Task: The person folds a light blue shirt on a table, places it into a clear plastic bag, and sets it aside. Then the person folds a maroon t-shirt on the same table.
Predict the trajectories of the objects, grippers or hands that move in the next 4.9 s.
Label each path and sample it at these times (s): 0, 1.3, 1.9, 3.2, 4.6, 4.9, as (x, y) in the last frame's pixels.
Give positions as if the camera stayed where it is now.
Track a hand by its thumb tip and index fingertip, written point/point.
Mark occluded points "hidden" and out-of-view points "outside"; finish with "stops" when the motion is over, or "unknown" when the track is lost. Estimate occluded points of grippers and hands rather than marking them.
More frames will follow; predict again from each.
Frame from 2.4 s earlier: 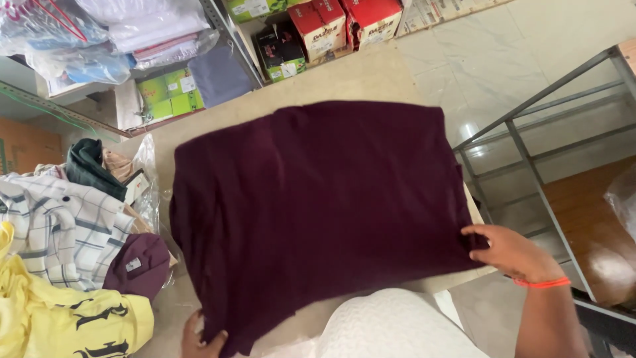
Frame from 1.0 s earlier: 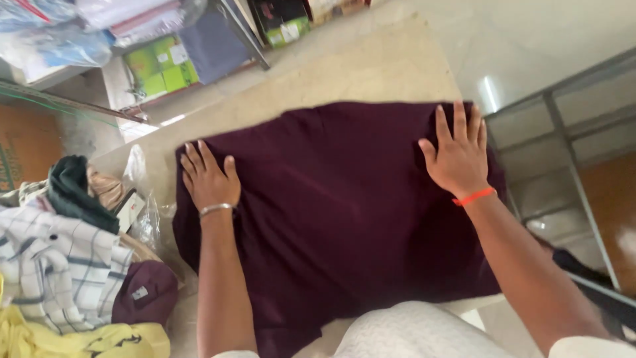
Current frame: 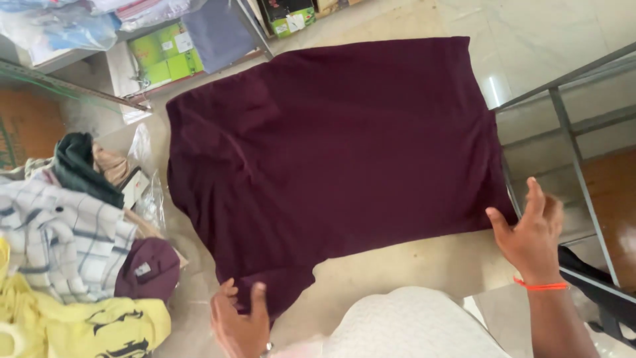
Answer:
maroon t-shirt: (333, 159) (336, 153) (344, 159) (340, 176) (332, 172) (334, 164)
left hand: (257, 283)/(227, 276) outside/(251, 344) outside/(238, 357) (212, 248)/(188, 244) (184, 262)/(168, 239) (210, 207)/(198, 196)
right hand: (488, 210)/(532, 178) (504, 209)/(513, 185) (532, 222)/(516, 206) (504, 251)/(511, 229) (520, 197)/(512, 184) (492, 161)/(492, 150)

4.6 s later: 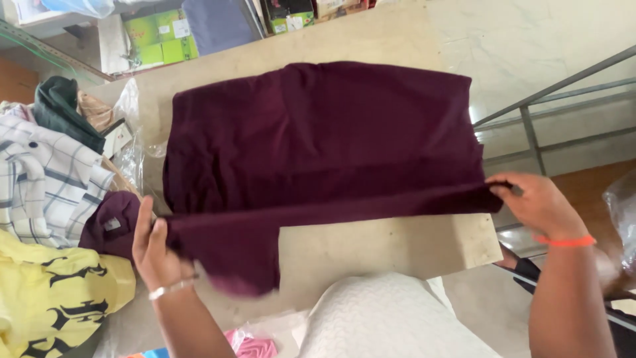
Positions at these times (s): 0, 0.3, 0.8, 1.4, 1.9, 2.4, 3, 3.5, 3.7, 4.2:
maroon t-shirt: (323, 149) (325, 146) (318, 142) (323, 155) (330, 189) (331, 183) stops
left hand: (165, 223)/(150, 199) (196, 179)/(184, 167) (309, 182)/(285, 158) (311, 186)/(286, 159) (314, 218)/(291, 191) (334, 192)/(316, 165) stops
right hand: (497, 191)/(490, 179) (474, 157)/(474, 147) (428, 170)/(444, 139) (427, 186)/(440, 158) (431, 224)/(446, 195) (423, 199)/(436, 170) (423, 209)/(437, 181) (437, 200)/(433, 193) (433, 199)/(434, 184) (413, 188)/(424, 160)

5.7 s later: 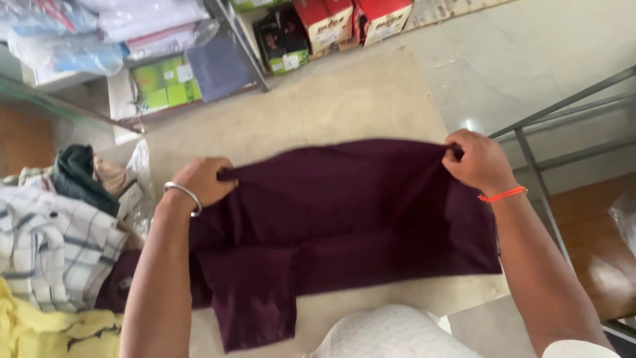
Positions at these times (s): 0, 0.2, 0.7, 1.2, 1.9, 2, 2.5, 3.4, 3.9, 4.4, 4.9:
maroon t-shirt: (343, 219) (339, 214) (342, 212) (345, 218) (336, 220) (333, 225) (334, 237) (333, 230) (333, 230) (334, 223) (335, 223)
left hand: (234, 186)/(233, 170) (228, 187)/(235, 171) (223, 150)/(227, 144) (232, 158)/(220, 145) (194, 159)/(185, 153) (190, 179)/(176, 168) (193, 290)/(194, 279) (254, 215)/(234, 190) (251, 243)/(216, 231) (293, 214)/(261, 194) (293, 215)/(260, 194)
right hand: (448, 152)/(448, 143) (442, 147)/(446, 136) (438, 160)/(444, 145) (437, 165)/(440, 163) (449, 173)/(454, 154) (455, 182)/(460, 165) (473, 232)/(468, 221) (398, 208)/(418, 179) (395, 183)/(405, 150) (380, 176)/(385, 147) (381, 176)/(384, 146)

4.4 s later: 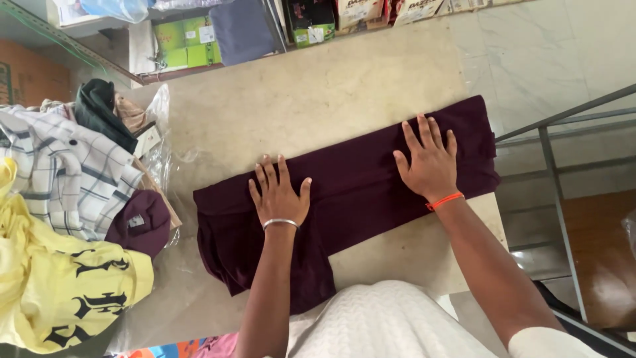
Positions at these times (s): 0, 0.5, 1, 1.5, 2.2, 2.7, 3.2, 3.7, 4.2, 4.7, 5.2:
maroon t-shirt: (346, 191) (347, 192) (348, 190) (346, 189) (354, 190) (354, 202) (357, 196) (356, 202) (349, 203) (350, 198) (348, 194)
left hand: (307, 178)/(277, 155) (306, 179)/(277, 155) (255, 187)/(222, 171) (253, 185)/(221, 170) (264, 255)/(248, 232) (232, 207)/(224, 194) (328, 236)/(318, 211) (266, 211)/(267, 204) (283, 215)/(265, 191) (283, 228)/(274, 203) (253, 198)/(230, 180)
right hand: (396, 150)/(405, 122) (398, 150)/(404, 122) (439, 138)/(457, 112) (438, 135)/(456, 108) (391, 189)/(404, 158) (351, 232)/(355, 194) (325, 211)/(321, 212) (299, 211)/(285, 201) (300, 181)/(292, 162) (325, 177)/(331, 140) (307, 199)/(304, 170)

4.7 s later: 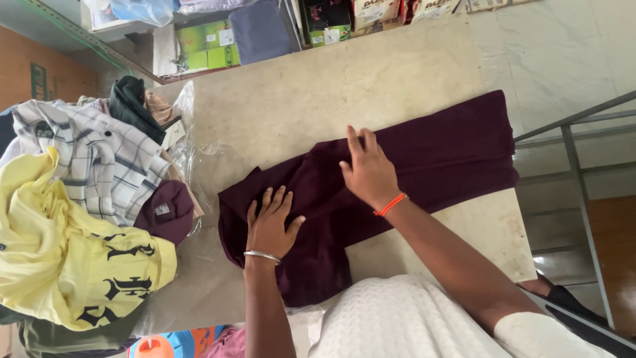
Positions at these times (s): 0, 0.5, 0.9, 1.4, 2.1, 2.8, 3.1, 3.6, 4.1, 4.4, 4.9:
left hand: (299, 214)/(290, 190) (270, 185)/(248, 167) (275, 183)/(250, 164) (275, 187)/(247, 168) (311, 279)/(309, 271) (350, 272)/(341, 262) (354, 277)/(348, 266) (318, 240)/(312, 224) (318, 229)/(315, 205) (322, 224)/(326, 218) (309, 204)/(310, 199)
right hand: (342, 163)/(348, 127) (323, 186)/(321, 158) (320, 179)/(316, 145) (322, 185)/(323, 153) (356, 272)/(377, 272) (357, 255)/(351, 218) (373, 261)/(356, 224) (355, 268)/(342, 213) (382, 260)/(363, 229) (383, 262)/(367, 224) (386, 218)/(375, 198)

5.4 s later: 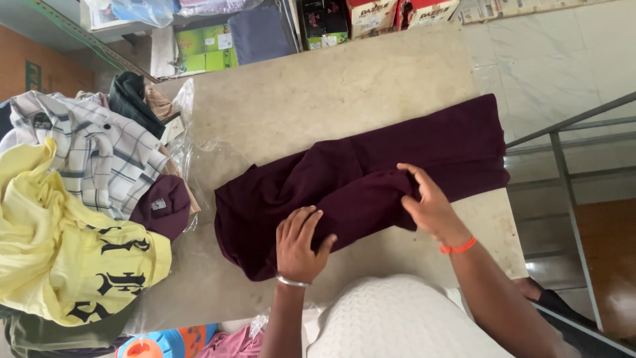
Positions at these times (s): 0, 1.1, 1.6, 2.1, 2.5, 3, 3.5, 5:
maroon t-shirt: (360, 185) (360, 183) (361, 182) (364, 193) (363, 171) (356, 147) (367, 135) (370, 158)
left hand: (329, 232)/(316, 211) (287, 252)/(293, 243) (320, 213)/(285, 196) (312, 191)/(287, 161) (313, 156)/(299, 122) (323, 119)/(321, 86) (329, 101)/(329, 71) (373, 262)/(392, 261)
right hand: (402, 202)/(397, 167) (406, 176)/(404, 141) (363, 182)/(360, 155) (365, 202)/(375, 170) (371, 182)/(378, 154) (423, 176)/(440, 145) (483, 193)/(485, 188) (476, 275)/(462, 246)

